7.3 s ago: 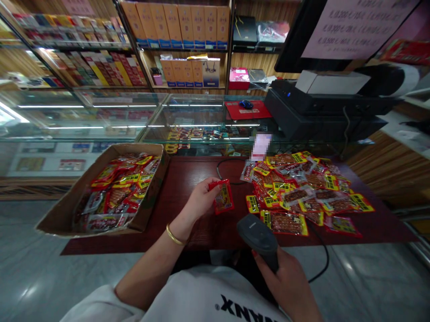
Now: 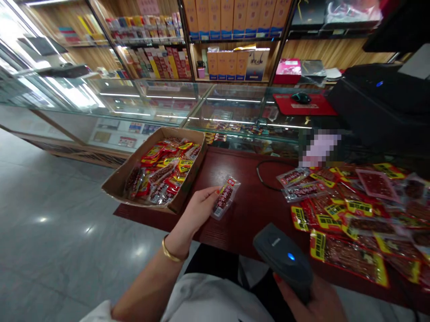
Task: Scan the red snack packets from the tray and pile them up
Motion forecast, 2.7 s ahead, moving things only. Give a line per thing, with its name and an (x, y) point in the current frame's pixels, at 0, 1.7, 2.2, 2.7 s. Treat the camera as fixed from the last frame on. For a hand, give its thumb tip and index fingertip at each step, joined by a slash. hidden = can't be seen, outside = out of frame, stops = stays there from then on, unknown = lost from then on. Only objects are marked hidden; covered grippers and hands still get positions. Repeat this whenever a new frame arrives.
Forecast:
slim clear snack packet: (226, 197) (309, 204) stops
slim clear snack packet: hidden hidden (231, 193) (215, 196)
left hand: (225, 190)/(231, 189) (160, 179)/(163, 174) (218, 198)/(223, 186) (216, 184)/(226, 197)

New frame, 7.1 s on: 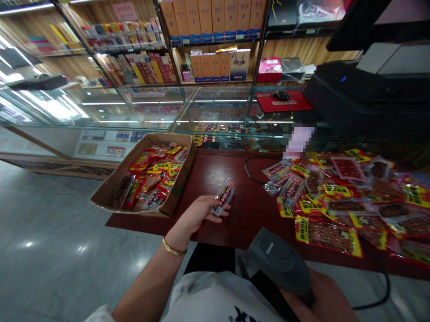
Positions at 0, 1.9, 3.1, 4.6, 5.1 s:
black handheld barcode scanner: (279, 263) (277, 246) (260, 236) hidden hidden
slim clear snack packet: (224, 198) (323, 179) (323, 179) hidden hidden
slim clear snack packet: hidden (212, 187) (237, 200) (314, 169) (314, 169)
left hand: (222, 202)/(228, 203) (204, 189)/(206, 185) (236, 202)/(239, 195) (141, 174)/(145, 168) (148, 185)/(147, 187)
right hand: (280, 285)/(272, 271) (273, 266)/(273, 266) (262, 253)/(258, 242) unknown

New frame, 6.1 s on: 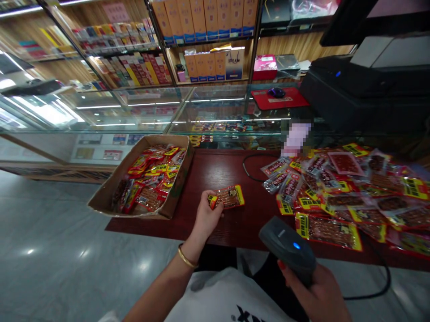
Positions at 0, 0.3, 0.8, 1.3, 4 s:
yellow-ended spicy stick packet: (226, 199) (225, 202) (220, 206) (226, 204) (332, 179)
left hand: (224, 202)/(215, 194) (216, 199)/(212, 184) (209, 217)/(215, 197) (222, 215)/(230, 201) (201, 187)/(205, 189)
right hand: (281, 263)/(284, 275) (282, 261)/(287, 277) (279, 262)/(288, 281) (281, 264)/(278, 264) unknown

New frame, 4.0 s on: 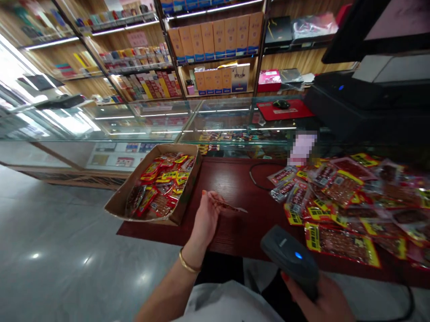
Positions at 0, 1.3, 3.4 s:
slim clear snack packet: (228, 207) (231, 208) (336, 170)
left hand: (211, 193)/(215, 195) (229, 215)/(218, 194) (169, 187)/(175, 180)

